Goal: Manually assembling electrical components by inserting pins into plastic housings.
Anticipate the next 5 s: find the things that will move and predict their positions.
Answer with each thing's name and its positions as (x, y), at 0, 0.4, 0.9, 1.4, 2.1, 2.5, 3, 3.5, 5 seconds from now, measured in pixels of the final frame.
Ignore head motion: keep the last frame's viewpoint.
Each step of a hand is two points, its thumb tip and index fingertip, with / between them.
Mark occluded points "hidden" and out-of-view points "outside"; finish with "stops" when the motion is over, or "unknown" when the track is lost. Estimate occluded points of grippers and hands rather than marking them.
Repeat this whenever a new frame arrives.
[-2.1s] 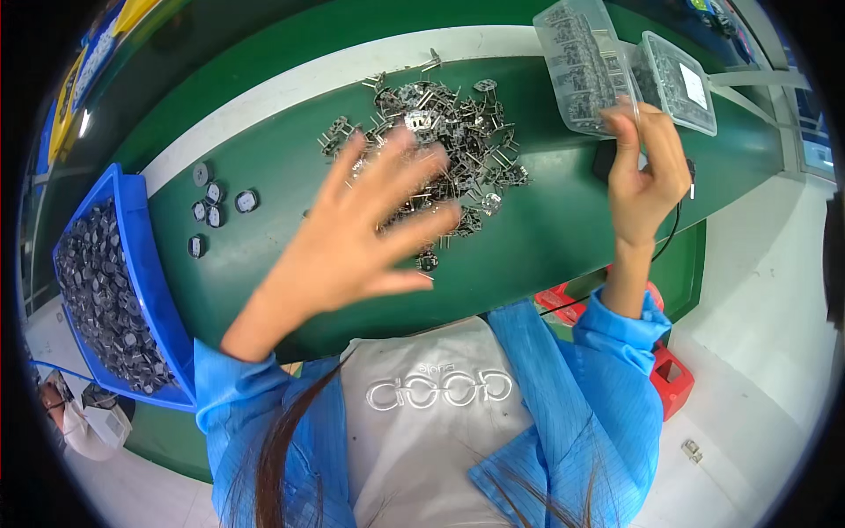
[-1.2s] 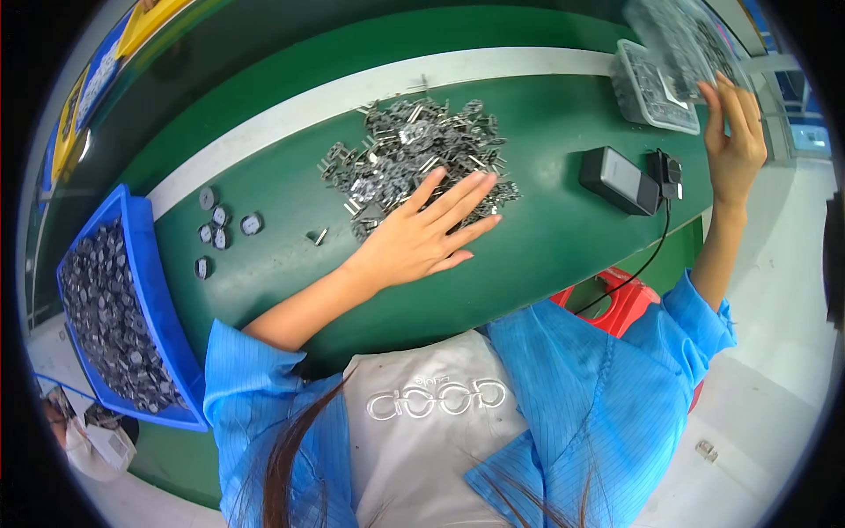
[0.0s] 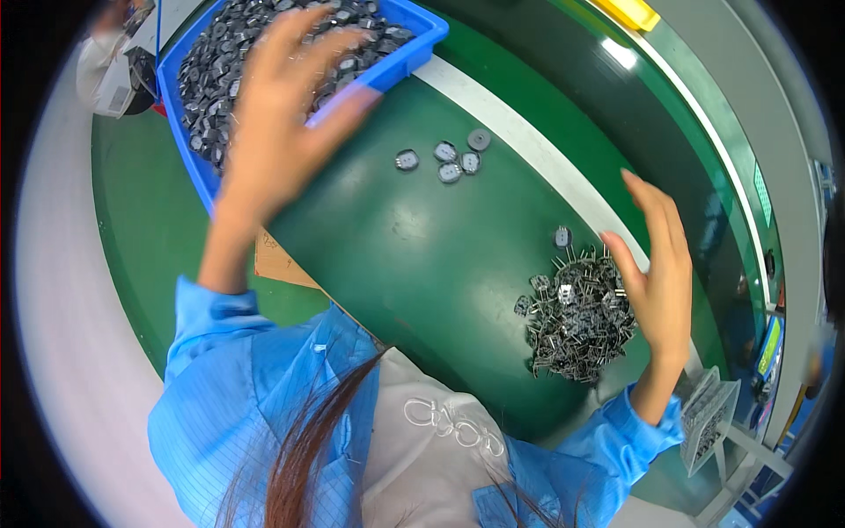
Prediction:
handful of gray plastic housings: hidden hidden (269, 62) (266, 60) (260, 44) (285, 26) (457, 148) (479, 203) (430, 234)
left hand: (350, 109)/(348, 49) (184, 81)/(203, 87) (200, 62)/(251, 69) (228, 43)/(252, 58) (222, 44)/(242, 39) (234, 19)/(252, 15) (419, 138)/(427, 110) (462, 220)/(481, 188) (263, 141)/(231, 97)
right hand: (605, 228)/(629, 170) outside (312, 12)/(339, 12) (267, 13)/(298, 19) (248, 10)/(260, 18) outside (456, 124)/(467, 92) (482, 193)/(495, 162) (297, 44)/(341, 30)

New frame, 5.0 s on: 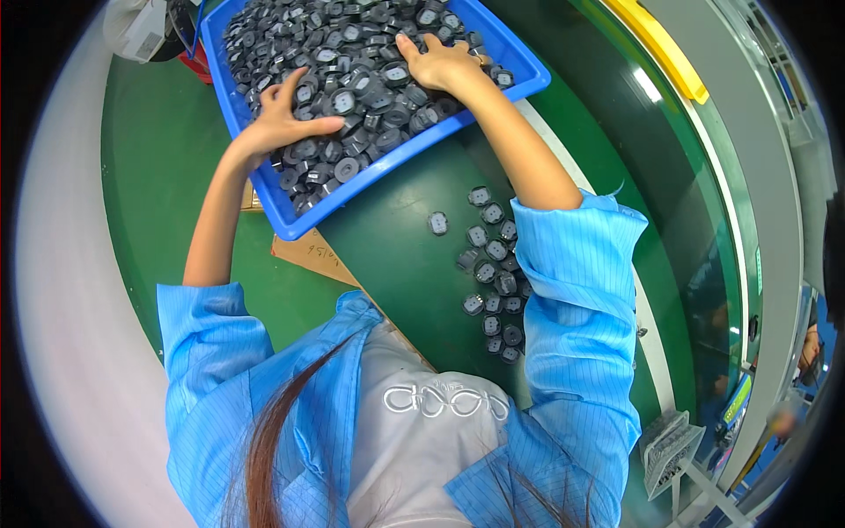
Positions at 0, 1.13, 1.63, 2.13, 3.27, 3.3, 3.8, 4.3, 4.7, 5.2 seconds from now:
handful of gray plastic housings: (366, 90) (372, 69) (380, 59) (395, 32) (535, 213) (535, 214) (527, 224) (527, 224) (527, 224) (545, 244)
left hand: (338, 132)/(302, 70) (341, 47)/(358, 40) (343, 33)/(362, 36) (367, 16)/(391, 27) (526, 230)/(549, 195) (521, 232)/(547, 198) (479, 241)/(494, 243) (413, 311)/(441, 214) (429, 287)/(466, 176) (545, 170)/(542, 173)
right hand: (391, 38)/(431, 32) (400, 35)/(401, 42) (402, 21)/(402, 33) (420, 1)/(418, 10) (547, 219)/(566, 193) (546, 222)/(565, 195) (557, 239)/(560, 202) (533, 105)/(534, 95) (586, 187)/(576, 172) (601, 279)/(596, 257)

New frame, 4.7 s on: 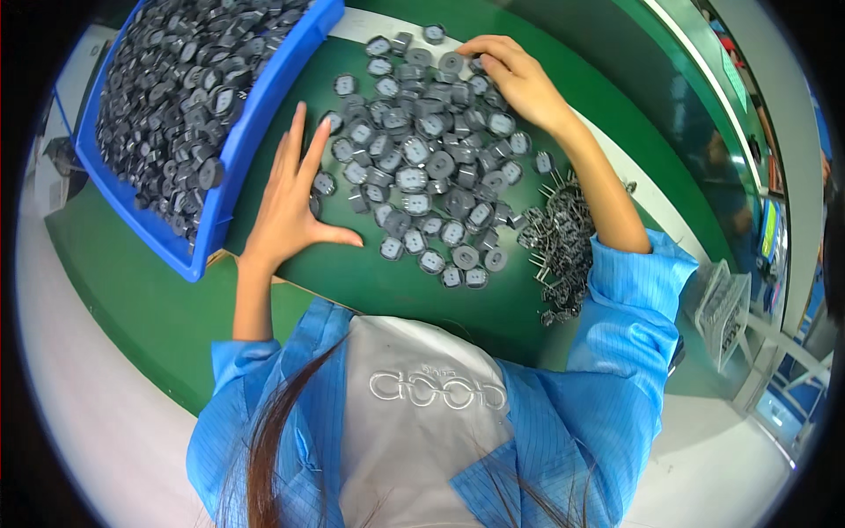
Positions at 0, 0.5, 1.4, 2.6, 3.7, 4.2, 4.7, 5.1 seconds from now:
handful of gray plastic housings: (422, 125) (442, 137) (458, 143) hidden hidden hidden hidden hidden
gray plastic housing: hidden hidden (543, 137) (579, 128) (593, 134) (597, 134) hidden hidden
black circuit board with pins: hidden hidden hidden (616, 150) (594, 138) (597, 141) hidden hidden
black circuit board with pins: hidden hidden hidden hidden hidden hidden (595, 180) (624, 173)
left hand: (362, 247)/(327, 118) (383, 59)/(405, 66) (551, 159)/(585, 152) (569, 146)/(585, 116) (597, 157)/(615, 141) (592, 138)/(604, 117) (534, 38)/(528, 32) (567, 173)/(583, 163)
right hand: (479, 58)/(460, 49) (543, 146)/(525, 124) (610, 148)/(603, 135) (617, 151)/(616, 126) (606, 140)/(613, 128) (588, 137)/(589, 110) (588, 183)/(593, 172) (610, 174)/(610, 160)

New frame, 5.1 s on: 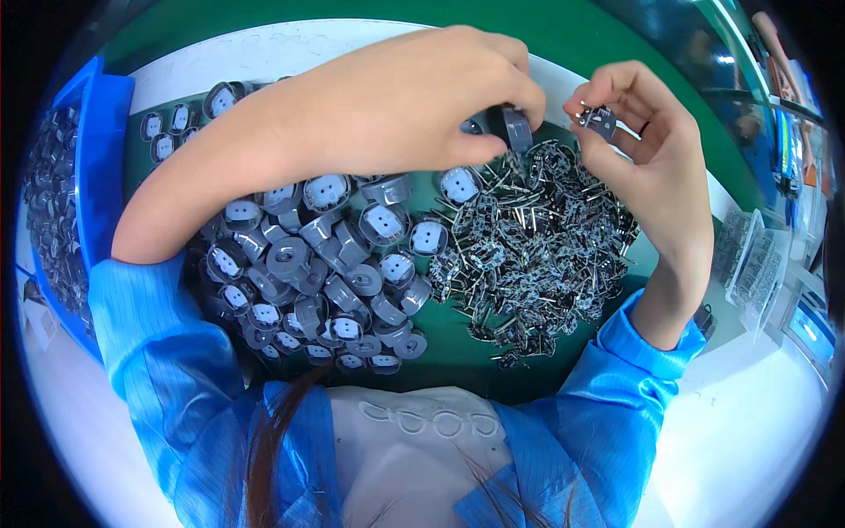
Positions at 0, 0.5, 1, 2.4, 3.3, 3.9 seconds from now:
gray plastic housing: (515, 128) (482, 110) (530, 108) (524, 68) hidden hidden
black circuit board with pins: (597, 121) (576, 120) (560, 99) (543, 79) hidden hidden
gray plastic housing: (471, 128) (471, 128) (471, 128) (471, 128) (471, 128) (449, 89)
left hand: (492, 147)/(518, 120) (493, 138)/(471, 90) (549, 161)/(570, 87) (530, 80)/(544, 44) outside (442, 123)/(458, 78)
right hand: (571, 129)/(566, 104) (570, 109)/(561, 69) (582, 97)/(585, 62) (556, 80)/(551, 42) (537, 180)/(525, 148) (517, 154)/(515, 103)

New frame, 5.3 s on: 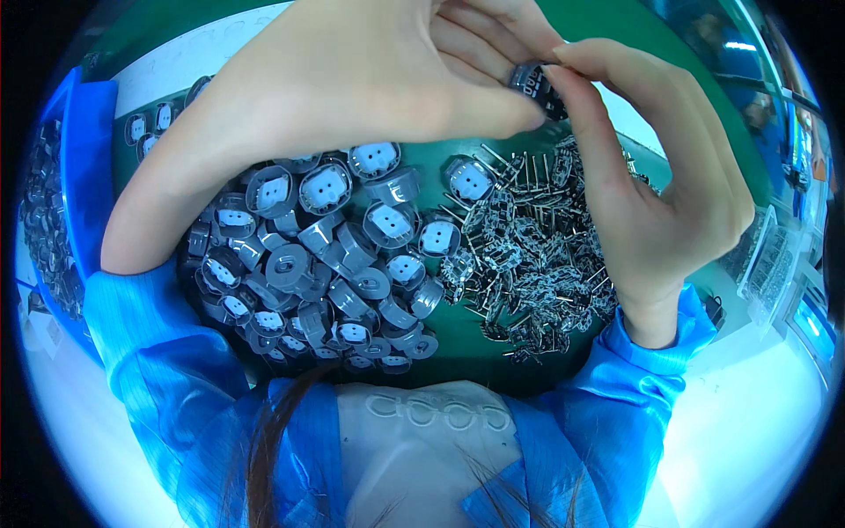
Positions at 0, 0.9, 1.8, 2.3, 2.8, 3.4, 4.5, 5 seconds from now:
gray plastic housing: (393, 131) (393, 131) (500, 69) (547, 82) (535, 92) (534, 66) hidden hidden
black circuit board with pins: hidden (506, 163) (545, 123) (568, 86) (550, 98) (543, 83) hidden hidden
left hand: (549, 119)/(579, 78) outside (541, 121)/(538, 51) (527, 109)/(532, 53) (500, 135)/(525, 83) (533, 87)/(549, 43) outside (396, 83)/(442, 36)
right hand: (581, 72)/(580, 50) (518, 185)/(516, 142) (573, 114)/(584, 70) (585, 83)/(598, 45) (567, 87)/(578, 50) (547, 74)/(576, 11) (548, 273)/(544, 219) (613, 203)/(594, 154)

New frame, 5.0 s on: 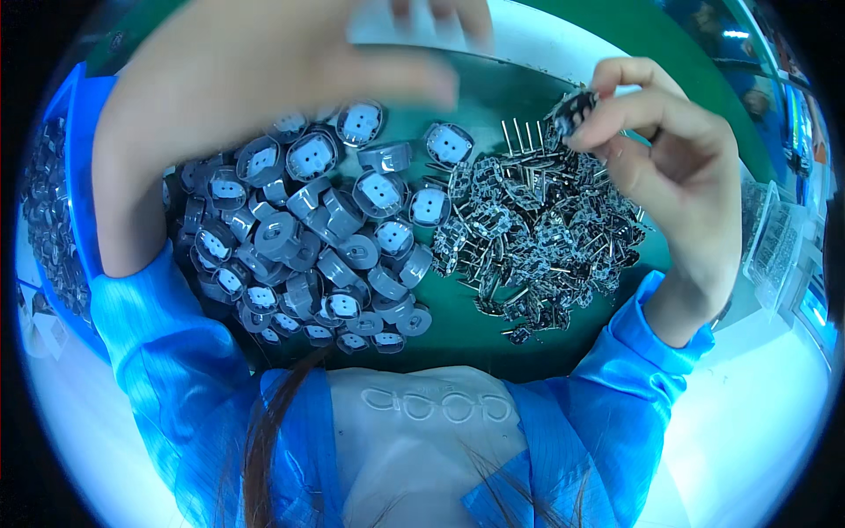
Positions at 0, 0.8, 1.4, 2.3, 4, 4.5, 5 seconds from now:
gray plastic housing: (448, 144) (497, 68) (498, 77) (504, 47) hidden hidden hidden
black circuit board with pins: (572, 115) (571, 69) (545, 101) (518, 61) hidden hidden hidden
gray plastic housing: (359, 123) (359, 123) (359, 123) (359, 123) (413, 42) (467, 65) (559, 108)
black circuit board with pins: hidden hidden hidden hidden (509, 110) (538, 85) (598, 116)
left hand: (361, 63)/(401, 13) (541, 92)/(540, 37) (535, 113)/(537, 43) (473, 83)/(504, 27) (405, 65)/(406, 34) (503, 94)/(514, 44) (580, 133)/(578, 88)
right hand: (594, 161)/(567, 110) (608, 87)/(544, 47) (572, 105)/(584, 38) (541, 70)/(547, 10) (519, 114)/(515, 88) (545, 100)/(528, 52) (593, 107)/(599, 77)

